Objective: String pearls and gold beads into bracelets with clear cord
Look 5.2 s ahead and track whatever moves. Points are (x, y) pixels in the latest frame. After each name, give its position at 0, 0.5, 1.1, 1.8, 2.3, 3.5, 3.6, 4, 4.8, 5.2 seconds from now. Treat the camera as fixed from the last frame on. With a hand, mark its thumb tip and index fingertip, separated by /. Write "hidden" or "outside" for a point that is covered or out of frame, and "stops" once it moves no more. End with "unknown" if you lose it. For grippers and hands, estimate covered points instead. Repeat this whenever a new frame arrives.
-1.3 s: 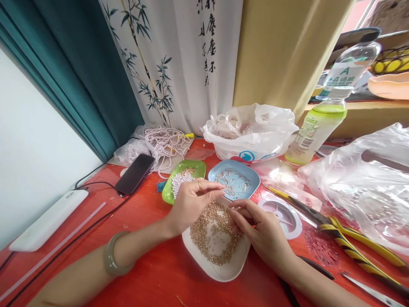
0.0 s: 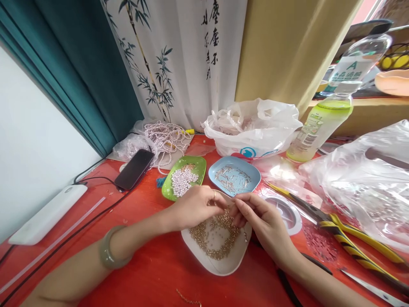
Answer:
left hand: (225, 209)/(232, 209) (221, 216)/(223, 223) (223, 218)/(223, 222) (218, 208)/(223, 208) (227, 202)/(231, 201) (230, 202)/(234, 202) (230, 200)/(233, 200) (231, 203)/(235, 204) (224, 192)/(224, 189) (224, 196)/(226, 192)
right hand: (238, 201)/(233, 208) (238, 201)/(236, 204) (239, 202)/(237, 207) (238, 203)/(235, 209) (232, 209)/(226, 213) (233, 205)/(227, 210) (234, 205)/(227, 210) (232, 208)/(229, 216) (240, 211)/(240, 220) (238, 213)/(239, 224)

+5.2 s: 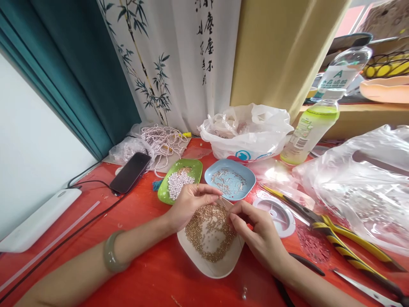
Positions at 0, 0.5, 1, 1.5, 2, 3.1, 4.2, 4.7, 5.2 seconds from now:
small white pearl: hidden hidden hidden (191, 180) (202, 178) (218, 197) stops
left hand: (219, 198)/(221, 194) (219, 197)/(222, 195) (216, 193)/(221, 181) (190, 182)/(193, 181) (201, 180)/(203, 179) (219, 197)/(217, 194) stops
right hand: (232, 215)/(234, 226) (231, 214)/(232, 224) (229, 209)/(229, 219) (231, 205)/(228, 213) (230, 207)/(229, 216) (229, 213)/(230, 225) stops

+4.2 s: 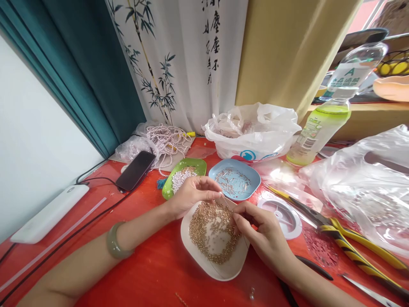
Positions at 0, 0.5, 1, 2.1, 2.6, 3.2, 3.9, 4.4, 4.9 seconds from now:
small white pearl: (222, 194) (222, 195) (222, 196) (222, 195) (226, 199) (232, 201) stops
left hand: (223, 196)/(221, 193) (221, 197)/(222, 193) (222, 197)/(223, 194) (222, 198)/(222, 194) (223, 201)/(226, 200) (218, 203)/(220, 208) (215, 215)/(214, 218) (222, 201)/(221, 201) (222, 197)/(222, 197)
right hand: (236, 214)/(235, 225) (236, 215)/(236, 226) (236, 214)/(235, 225) (236, 216)/(235, 227) (235, 215)/(234, 226) (235, 207)/(233, 216) stops

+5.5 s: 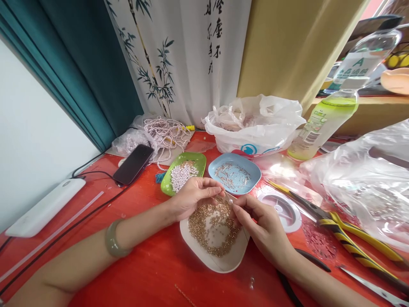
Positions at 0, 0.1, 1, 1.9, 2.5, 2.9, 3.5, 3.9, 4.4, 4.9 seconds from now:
small white pearl: hidden hidden hidden hidden hidden hidden hidden (197, 173) (221, 189) (221, 189)
left hand: (223, 190)/(222, 191) (223, 190)/(222, 189) (223, 191)/(223, 189) (226, 202)/(227, 200) (195, 181)/(199, 178) (191, 178)/(193, 182) (195, 172)/(199, 172) (197, 173)/(198, 175) (222, 192)/(220, 188) (223, 194)/(219, 189)
right hand: (234, 206)/(235, 218) (234, 207)/(234, 218) (235, 209)/(235, 220) (232, 205)/(230, 212) (233, 202)/(231, 210) (233, 202)/(231, 210) (233, 202)/(231, 211) (233, 202)/(230, 210) (235, 206)/(234, 219) (233, 209)/(233, 221)

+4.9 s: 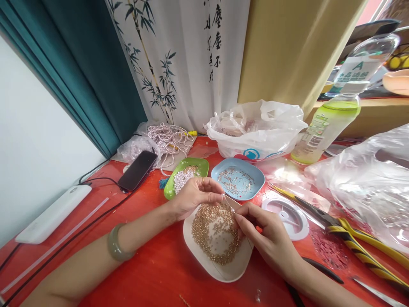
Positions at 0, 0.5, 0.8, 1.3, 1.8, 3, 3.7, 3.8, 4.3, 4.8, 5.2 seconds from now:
small white pearl: (224, 195) (225, 200) (231, 207) hidden hidden hidden hidden hidden hidden hidden hidden
left hand: (226, 200)/(222, 195) (227, 204)/(224, 198) (228, 201)/(227, 201) (229, 203)/(228, 205) (223, 226)/(229, 226) (230, 205)/(229, 204) (228, 201)/(226, 201) (228, 201)/(226, 201) (222, 186)/(222, 183) (187, 173)/(190, 173) (186, 181)/(189, 180)
right hand: (237, 216)/(238, 228) (236, 214)/(237, 226) (236, 212)/(235, 223) (236, 213)/(231, 218) (238, 208)/(236, 218) (239, 217)/(240, 230) (238, 218)/(239, 229) (238, 218)/(239, 230) (236, 213)/(237, 224) (236, 210)/(235, 220) (236, 211)/(234, 219)

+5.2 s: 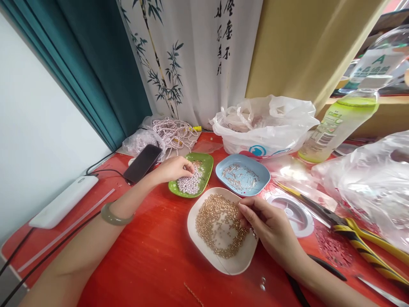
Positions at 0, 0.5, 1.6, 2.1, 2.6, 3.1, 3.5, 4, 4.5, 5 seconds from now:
small white pearl: hidden (231, 193) (230, 196) (231, 196) (236, 201) (237, 202) stops
left hand: (191, 175)/(193, 175) (229, 194)/(228, 190) (233, 199)/(231, 194) (234, 199)/(232, 196) (231, 195)/(232, 187) (212, 211)/(211, 215) (203, 222)/(204, 217) (219, 206)/(221, 211) (233, 202)/(231, 201) (231, 197)/(230, 194)
right hand: (241, 206)/(239, 214) (241, 207)/(241, 217) (241, 209)/(244, 222) (241, 210)/(241, 222) (242, 207)/(240, 218) (243, 206)/(239, 214) (241, 206)/(238, 213) (240, 206)/(236, 213) (240, 208)/(240, 219) (241, 209)/(242, 222)

